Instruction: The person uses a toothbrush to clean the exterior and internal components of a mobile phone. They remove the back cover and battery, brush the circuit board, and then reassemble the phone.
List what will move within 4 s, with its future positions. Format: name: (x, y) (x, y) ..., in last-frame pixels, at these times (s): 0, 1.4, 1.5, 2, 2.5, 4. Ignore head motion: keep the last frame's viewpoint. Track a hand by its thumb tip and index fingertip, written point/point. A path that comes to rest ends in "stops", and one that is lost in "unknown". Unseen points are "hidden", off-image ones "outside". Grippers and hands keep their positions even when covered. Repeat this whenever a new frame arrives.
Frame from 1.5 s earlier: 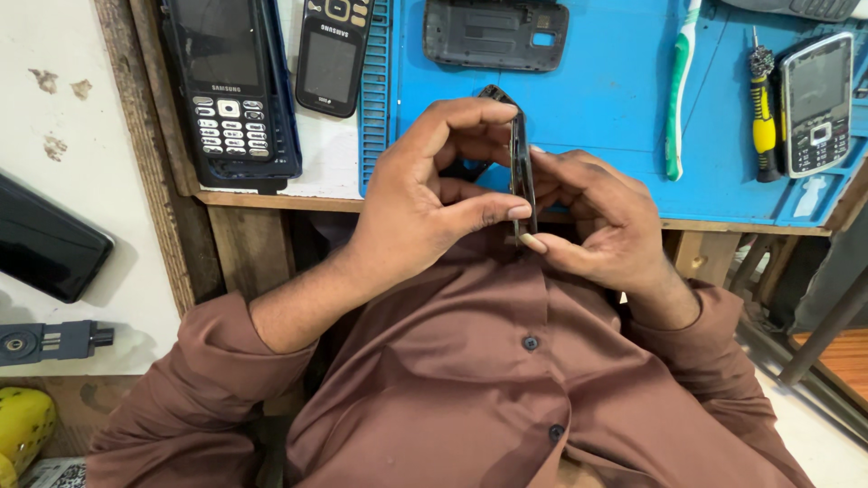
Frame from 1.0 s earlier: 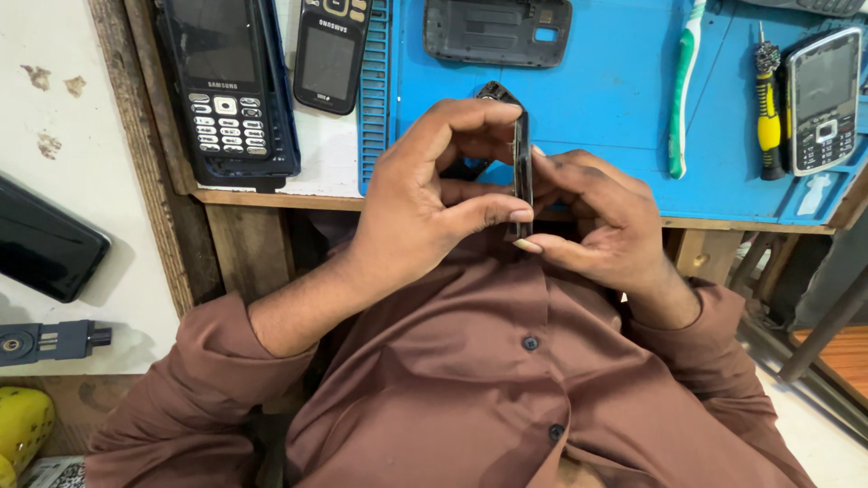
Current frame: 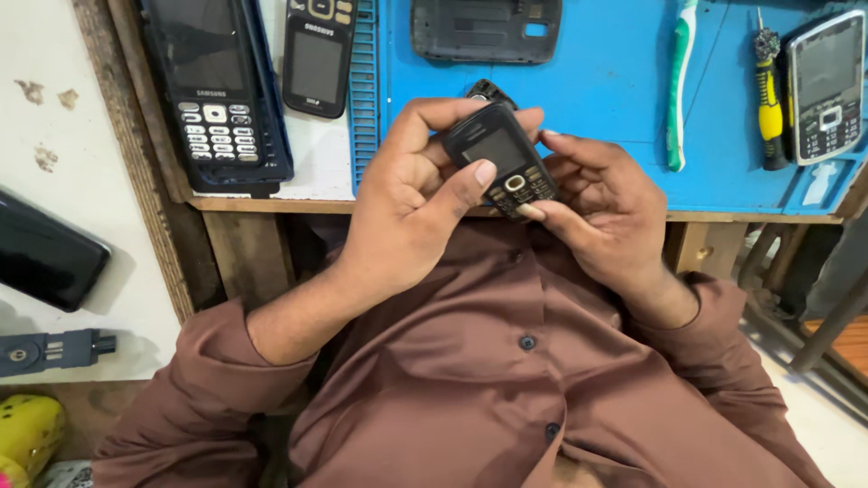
black keypad phone with exposed circuit board: (500, 160) (545, 192) (550, 191) (547, 190) (549, 200) (536, 191)
left hand: (484, 168)/(484, 116) (493, 210)/(517, 191) (508, 214)/(526, 190) (501, 205)/(512, 187) (511, 226)/(518, 204) (507, 194)/(515, 137)
right hand: (532, 205)/(552, 136) (575, 190)/(589, 174) (577, 192)/(589, 177) (567, 196)/(583, 178) (563, 218)/(581, 189) (558, 197)/(562, 166)

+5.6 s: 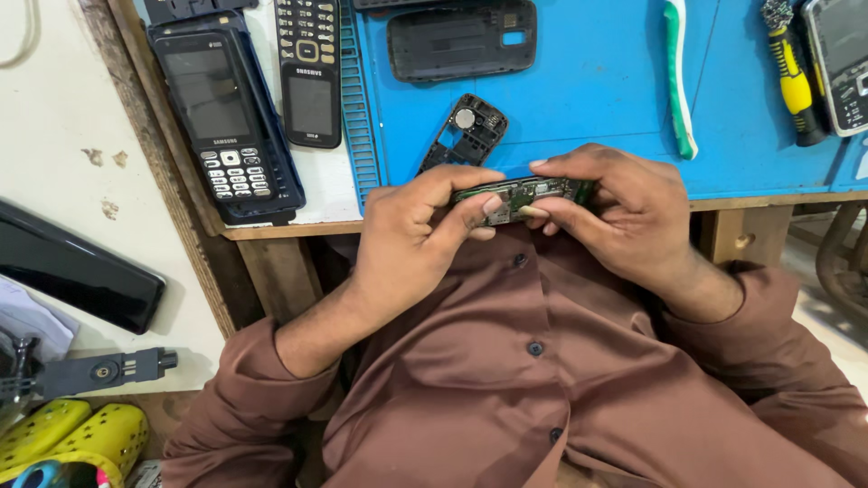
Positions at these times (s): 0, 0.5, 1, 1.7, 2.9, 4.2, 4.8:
black keypad phone with exposed circuit board: (523, 201) (525, 204) (535, 185) (537, 184) (519, 186) (516, 187) (512, 191)
left hand: (493, 197)/(499, 177) (488, 198)/(496, 182) (486, 202)/(499, 148) (465, 182)/(502, 147) (465, 185)/(484, 164) (486, 196)/(490, 166) (489, 203)/(498, 169)
right hand: (542, 200)/(541, 167) (539, 206)/(542, 175) (560, 178)/(559, 145) (562, 177)/(562, 146) (578, 180)/(564, 154) (607, 169)/(557, 155) (556, 201)/(546, 154)

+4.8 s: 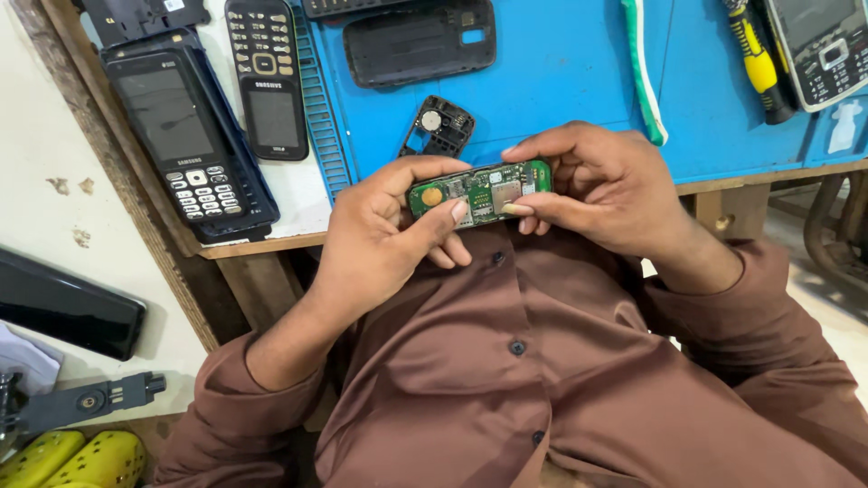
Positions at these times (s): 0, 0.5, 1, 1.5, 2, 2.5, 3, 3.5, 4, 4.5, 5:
black keypad phone with exposed circuit board: (480, 192) (482, 195) (486, 210) (485, 213) (473, 214) (472, 188) (461, 191) stops
left hand: (457, 206)/(465, 171) (459, 210)/(467, 179) (469, 219)/(476, 199) (468, 221)/(477, 201) (458, 209)/(472, 172) (446, 197)/(446, 147) (435, 194)/(433, 138) stops
right hand: (524, 200)/(510, 154) (526, 195)/(517, 162) (502, 220)/(502, 181) (499, 231)/(496, 179) (497, 218)/(482, 198) (524, 214)/(478, 208) (512, 205)/(459, 200) stops

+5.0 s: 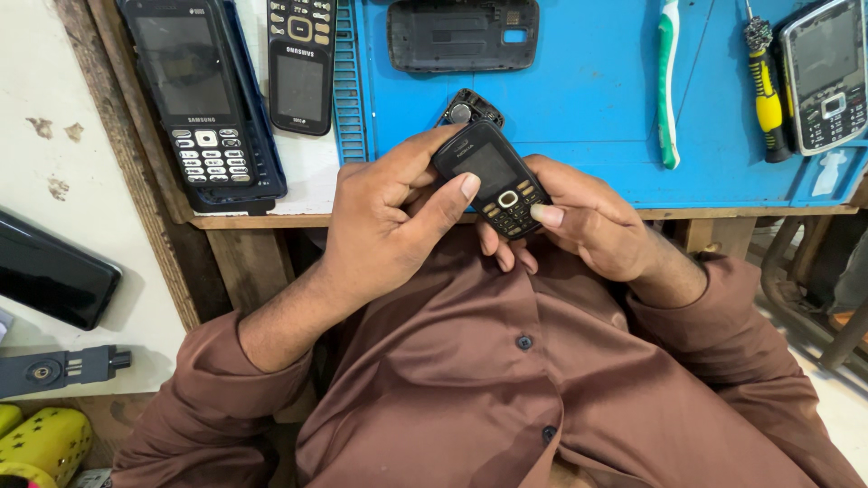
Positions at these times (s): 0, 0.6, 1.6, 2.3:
black keypad phone with exposed circuit board: (492, 180) (492, 181) (586, 128) (580, 106)
black inner phone frame with round speaker: (465, 110) (465, 110) (465, 110) (462, 152)
left hand: (472, 179)/(473, 128) (469, 180)/(470, 137) (437, 152)/(427, 130) (456, 191)/(440, 100)
right hand: (544, 201)/(487, 188) (543, 207)/(490, 189) (611, 154)/(569, 133) (603, 129)/(566, 113)

